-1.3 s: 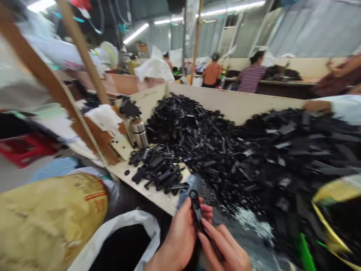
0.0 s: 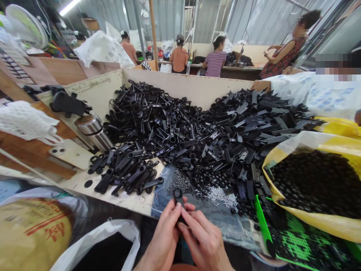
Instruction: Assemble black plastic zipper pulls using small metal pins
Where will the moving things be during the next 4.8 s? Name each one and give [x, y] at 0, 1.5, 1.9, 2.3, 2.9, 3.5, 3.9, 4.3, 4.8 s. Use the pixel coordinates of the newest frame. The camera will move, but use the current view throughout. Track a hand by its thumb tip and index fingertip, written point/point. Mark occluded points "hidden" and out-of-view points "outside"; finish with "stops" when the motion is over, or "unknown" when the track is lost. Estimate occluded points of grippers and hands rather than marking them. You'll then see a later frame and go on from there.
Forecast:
black plastic zipper pull: [179, 203] [194, 224] [193, 221] [166, 203] [153, 182] hidden hidden hidden hidden
black plastic zipper pull: hidden hidden hidden hidden hidden hidden [184, 197] [176, 202] [184, 210]
thin metal pin tool: hidden hidden hidden hidden hidden [176, 150] [185, 162] [192, 174] hidden
left hand: [181, 202]/[185, 198] [191, 236]/[178, 202] [191, 226]/[179, 199] [168, 200]/[171, 193] [148, 178]/[150, 171] [157, 183]/[159, 174] [181, 184]/[184, 184] [179, 191]/[179, 188] [191, 215]/[194, 206]
right hand: [187, 223]/[179, 209] [184, 223]/[185, 228] [183, 217]/[180, 205] [184, 211]/[183, 214] [165, 186]/[162, 185] [178, 153]/[177, 155] [193, 207]/[189, 210] [197, 178]/[194, 178] [194, 206]/[189, 206]

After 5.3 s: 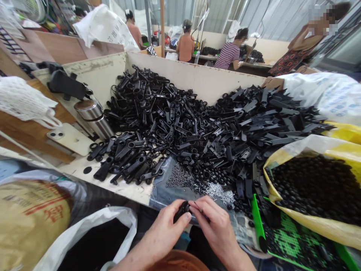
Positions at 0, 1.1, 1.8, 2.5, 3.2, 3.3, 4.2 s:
black plastic zipper pull: [182, 211] [180, 215] [176, 209] [174, 214] [174, 218] [173, 212] [183, 188]
right hand: [194, 206]/[188, 208] [188, 209]/[185, 206] [181, 199]/[176, 198] [178, 209]/[174, 202] [180, 213]/[175, 206] [184, 209]/[179, 199] [207, 191]/[203, 194]

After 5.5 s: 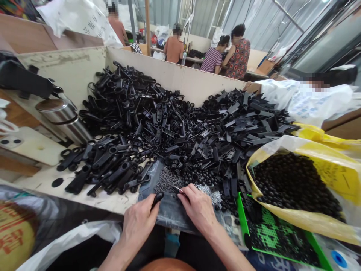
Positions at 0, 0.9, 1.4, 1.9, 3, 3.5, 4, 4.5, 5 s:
black plastic zipper pull: [157, 199] [160, 206] [162, 207] [162, 209] [163, 217] [165, 218] [165, 216] [162, 216] [161, 215]
thin metal pin tool: [178, 189] [191, 201] hidden hidden hidden hidden hidden [167, 222] [167, 219]
left hand: [154, 201]/[156, 202] [168, 206]/[166, 213] [172, 207]/[171, 212] [171, 210]/[170, 216] [174, 210]/[171, 214] [175, 227]/[175, 214] [170, 229]/[171, 213] [169, 217]/[170, 219] [165, 215]/[166, 219]
right hand: [182, 191]/[181, 195] [195, 204]/[192, 207] [186, 207]/[183, 210] [178, 211]/[174, 215] [179, 215]/[177, 215] [177, 215]/[175, 214] [173, 214]/[171, 219] [172, 222]/[165, 224] [179, 221]/[170, 210]

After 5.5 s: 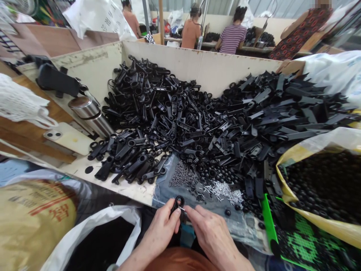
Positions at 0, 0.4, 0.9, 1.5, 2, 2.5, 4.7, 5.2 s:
left hand: [182, 208]/[181, 212] [181, 208]/[181, 213] [183, 207]/[182, 213] [183, 204]/[182, 204] [184, 206]/[181, 212] [181, 207]/[183, 210] unknown
right hand: [193, 216]/[183, 210] [194, 219]/[183, 214] [199, 224]/[184, 209] [196, 224]/[185, 216] [194, 226]/[186, 221] [186, 218]/[182, 217] unknown

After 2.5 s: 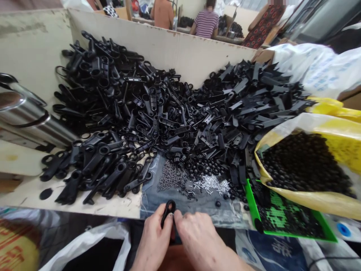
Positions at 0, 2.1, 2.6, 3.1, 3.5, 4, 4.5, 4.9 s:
black plastic zipper pull: [168, 213] hidden hidden [169, 211] [171, 208] [173, 200] [174, 200] [185, 215]
flat black plastic cover strip: hidden hidden hidden hidden [185, 215] [181, 208] [179, 208] hidden

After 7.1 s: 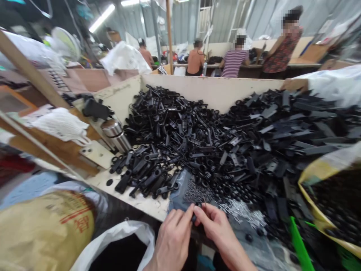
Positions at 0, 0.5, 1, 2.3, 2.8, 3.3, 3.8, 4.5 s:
thin metal pin tool: hidden hidden hidden [212, 218] [205, 190] [200, 168] [198, 172] [197, 171]
left hand: [186, 221]/[193, 204] [148, 174]/[144, 164] [156, 167]/[152, 154] [188, 203]/[192, 206] [189, 183]/[193, 186] [201, 154]/[201, 154] [204, 159]/[202, 154] [155, 198]/[150, 194]
right hand: [192, 205]/[195, 221] [188, 192]/[183, 193] [259, 236]/[253, 228] [214, 221]/[211, 226] [214, 223]/[208, 221] [202, 173]/[202, 174] [201, 178]/[200, 177] [203, 177]/[198, 176]

